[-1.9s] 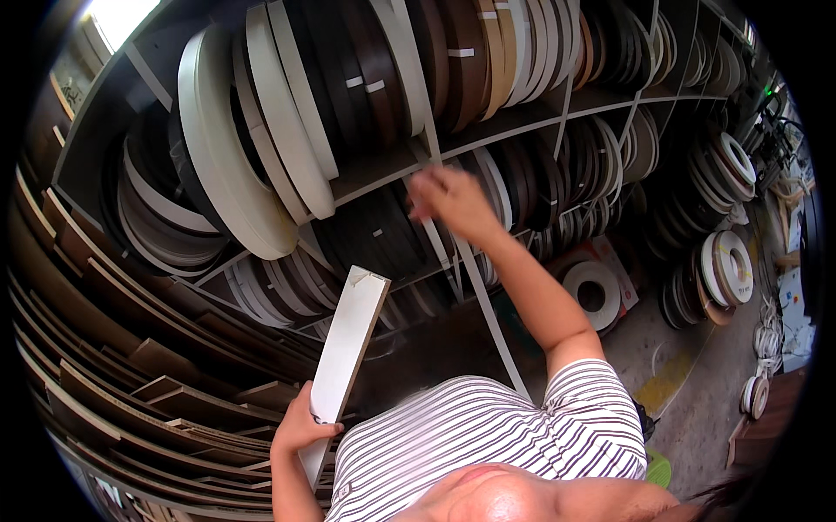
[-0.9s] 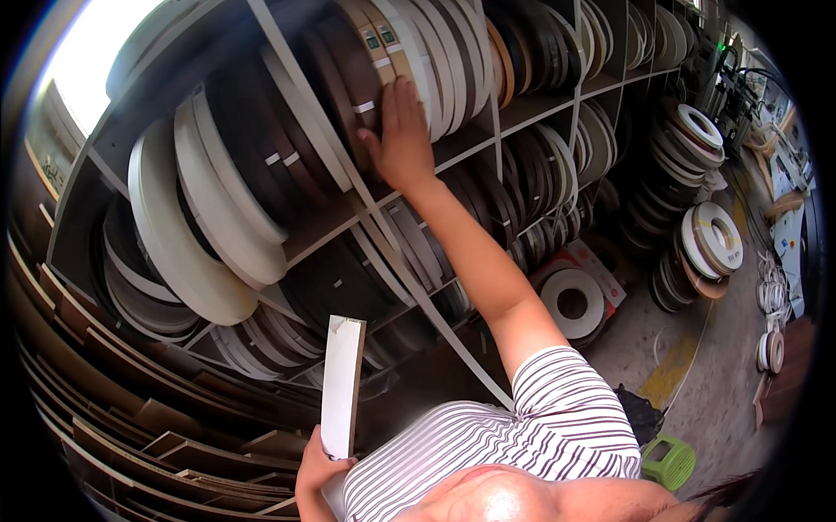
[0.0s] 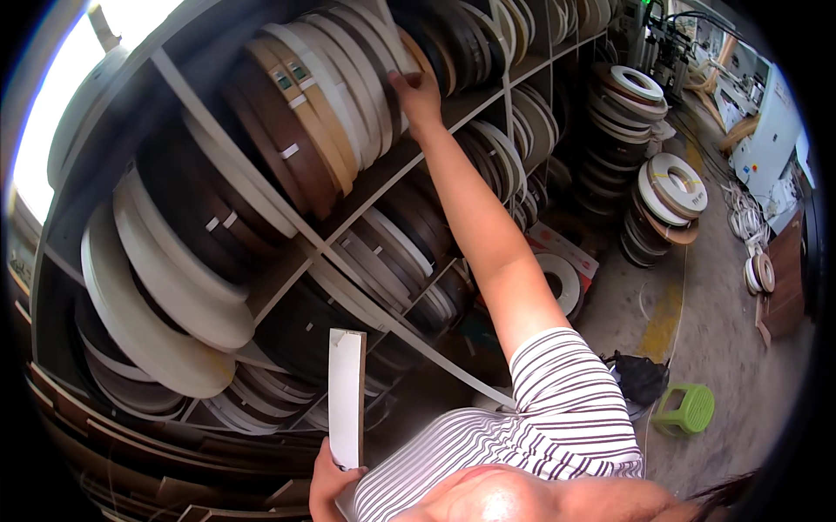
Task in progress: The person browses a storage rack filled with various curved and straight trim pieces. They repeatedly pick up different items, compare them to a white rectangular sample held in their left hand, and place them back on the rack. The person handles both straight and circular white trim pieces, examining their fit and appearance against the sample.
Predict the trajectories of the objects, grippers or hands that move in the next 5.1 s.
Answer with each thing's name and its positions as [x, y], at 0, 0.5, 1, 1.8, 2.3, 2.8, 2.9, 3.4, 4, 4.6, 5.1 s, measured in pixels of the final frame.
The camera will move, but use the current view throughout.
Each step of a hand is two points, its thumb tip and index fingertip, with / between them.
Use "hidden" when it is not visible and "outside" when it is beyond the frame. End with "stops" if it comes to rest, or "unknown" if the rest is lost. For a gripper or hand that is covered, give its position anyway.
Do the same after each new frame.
white rectangular sample board: [345, 405] [354, 356] [387, 298] [323, 379] [306, 450] [293, 477] [286, 484] [295, 487] [282, 486] [282, 467] [325, 480]
left hand: [366, 470]/[343, 441] [388, 424]/[358, 390] [409, 371]/[382, 333] [383, 433]/[339, 418] [375, 483]/[337, 482] [349, 515]/[318, 512] [350, 515]/[320, 512] [361, 511]/[335, 512] [329, 514]/[303, 511] [317, 503]/[295, 495] [354, 504]/[338, 501]
right hand: [391, 73]/[398, 81] [386, 79]/[397, 82] [485, 212]/[486, 215] [405, 243]/[406, 248] [317, 308]/[321, 314] [264, 444]/[257, 439] [268, 469]/[257, 456] [263, 475]/[260, 467] [180, 392]/[176, 370] [154, 356]/[157, 347] [246, 411]/[238, 407]

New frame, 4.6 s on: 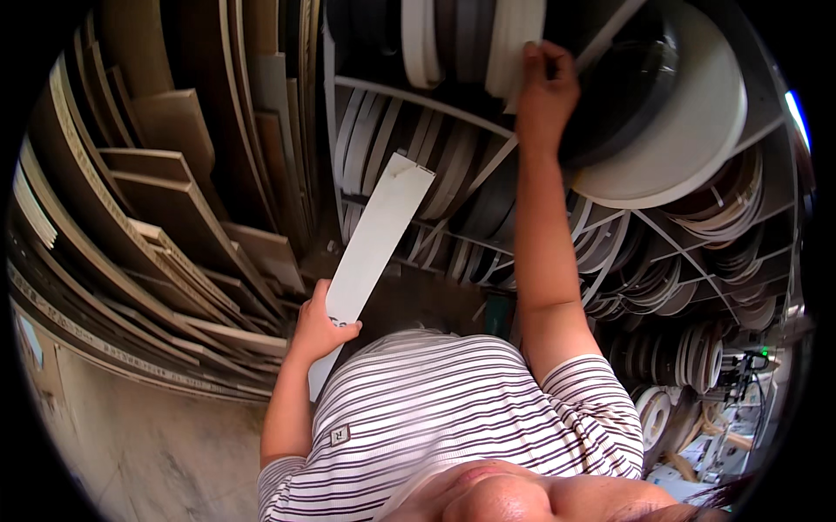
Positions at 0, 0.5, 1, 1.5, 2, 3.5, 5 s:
white rectangular sample board: [371, 251] [351, 292] [354, 291] [356, 271] [371, 244] [371, 242] [390, 362]
left hand: [358, 322]/[337, 288] [356, 345]/[335, 322] [361, 337]/[342, 321] [360, 321]/[340, 303] [379, 294]/[358, 278] [381, 300]/[357, 285] [386, 408]/[372, 390]
right hand: [531, 47]/[535, 48] [415, 167]/[412, 154] [373, 174]/[367, 145] [389, 135]/[387, 114] [375, 129]/[366, 113] [370, 183]/[374, 186] [402, 315]/[405, 321]

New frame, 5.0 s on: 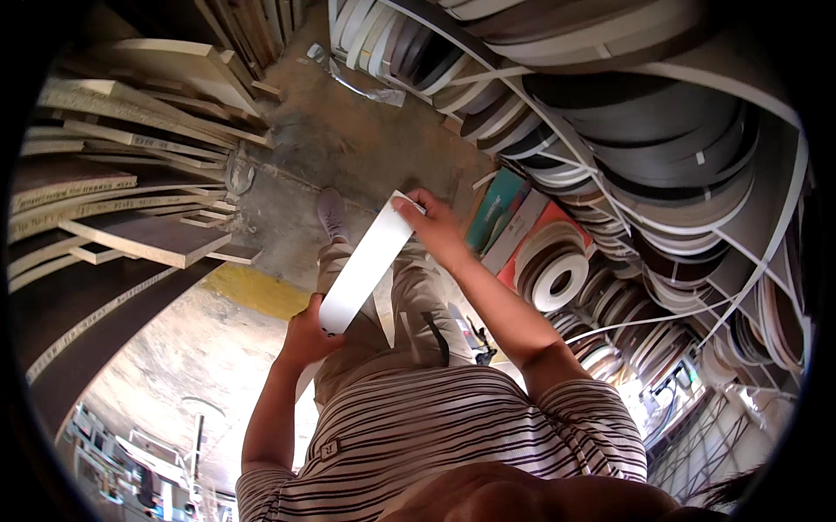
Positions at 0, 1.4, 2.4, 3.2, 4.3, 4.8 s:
white rectangular sample board: [362, 270] [413, 281] [339, 265] [367, 224] [367, 212] [363, 204]
left hand: [343, 333]/[327, 301] [392, 334]/[378, 303] [322, 321]/[307, 293] [355, 282]/[336, 257] [353, 268]/[335, 239] [350, 259]/[333, 236]
right hand: [399, 202]/[400, 209] [457, 222]/[455, 226] [395, 72]/[396, 53] [401, 48]/[391, 39] [391, 29]/[386, 18] [385, 37]/[389, 24]

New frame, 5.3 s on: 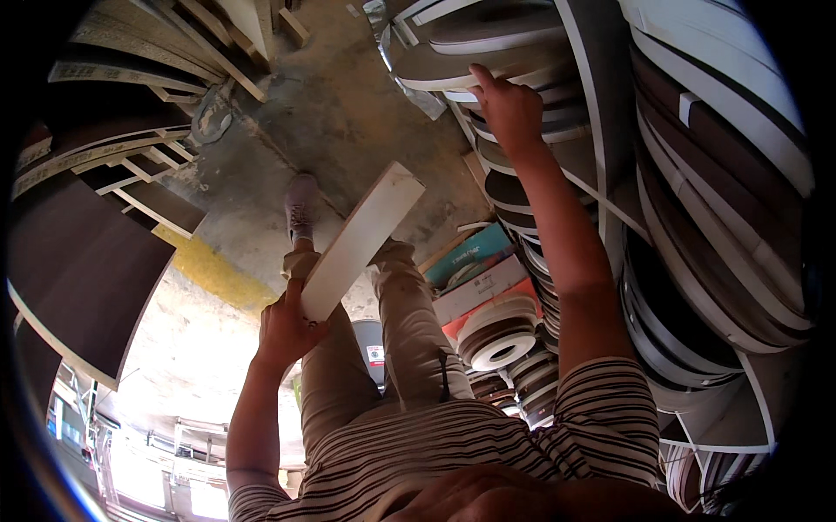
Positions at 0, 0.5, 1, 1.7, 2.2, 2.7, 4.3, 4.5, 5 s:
white rectangular sample board: [353, 248] [357, 261] [325, 340] [372, 401] [387, 425] [473, 431] [549, 417] [566, 405] [574, 408]
loose off-white trim strip: hidden hidden hidden hidden hidden hidden [589, 382] [589, 382] [615, 393]
left hand: [321, 319]/[305, 282] [321, 334]/[305, 289] [284, 411]/[268, 370] [307, 443]/[312, 418] [327, 471]/[324, 453] [407, 476]/[428, 458] [513, 449]/[536, 431] [537, 435]/[561, 414] [555, 437]/[577, 418]
right hand: [473, 91]/[477, 71] [458, 118]/[470, 81] [398, 324]/[403, 306] [402, 410]/[409, 396] [392, 404]/[396, 394] [435, 403]/[438, 394] [548, 401]/[545, 396] [588, 401]/[587, 396] [587, 422]/[586, 418]

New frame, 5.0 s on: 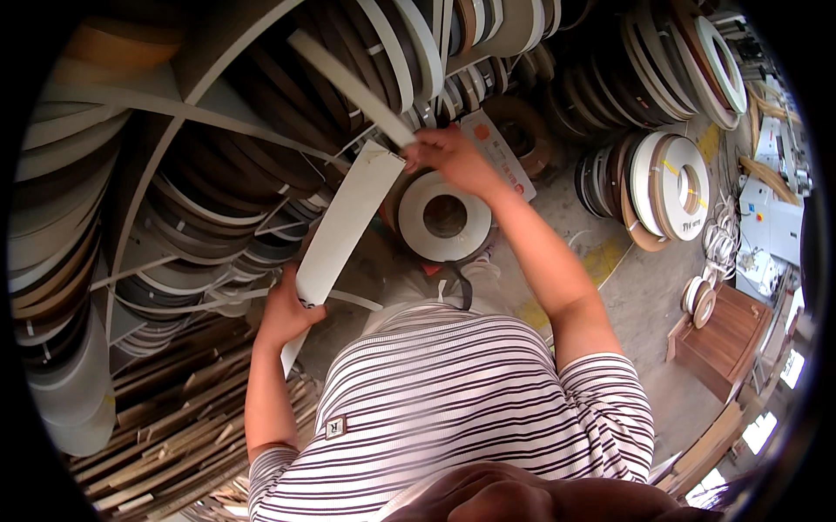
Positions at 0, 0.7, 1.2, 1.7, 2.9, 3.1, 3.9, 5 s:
white rectangular sample board: [340, 232] [383, 271] [408, 271] [411, 241] [407, 209] [428, 199] [593, 149] [562, 187]
loose off-white trim strip: [359, 91] [401, 155] [497, 154] [551, 160] [419, 160] stops
left hand: [323, 306]/[303, 269] [328, 343]/[317, 297] [342, 335]/[337, 287] [359, 303]/[353, 253] [364, 280]/[348, 232] [380, 272]/[366, 220] [519, 219]/[532, 160] [445, 250]/[454, 181]
right hand: [410, 151]/[402, 158] [455, 172]/[464, 189] [480, 202]/[469, 196] [501, 191]/[501, 150] [493, 135]/[500, 127] [518, 131]/[524, 127] [574, 285]/[592, 286] [696, 181]/[688, 156]

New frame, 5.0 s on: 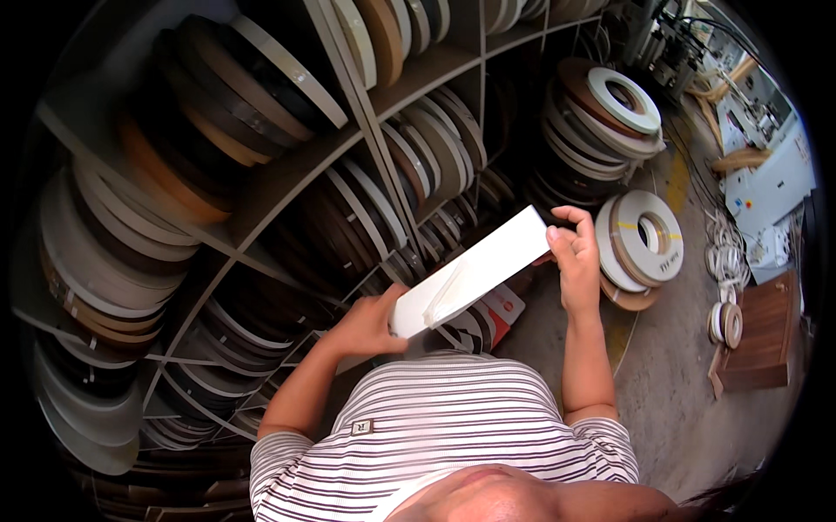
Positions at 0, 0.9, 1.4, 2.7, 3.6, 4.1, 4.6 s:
white rectangular sample board: [464, 278] [306, 277] [300, 297] [214, 354] [192, 426] [189, 452] [192, 463]
left hand: [405, 341]/[405, 296] [329, 358]/[297, 327] [321, 375]/[290, 342] [267, 397]/[233, 391] [235, 437]/[218, 445] [224, 454]/[214, 463] [228, 471]/[216, 478]
right hand: [556, 225]/[555, 211] [344, 92]/[345, 80] [326, 66]/[332, 63] [168, 217]/[171, 203] [182, 191]/[187, 186] [184, 187]/[190, 182] [179, 185]/[183, 166]

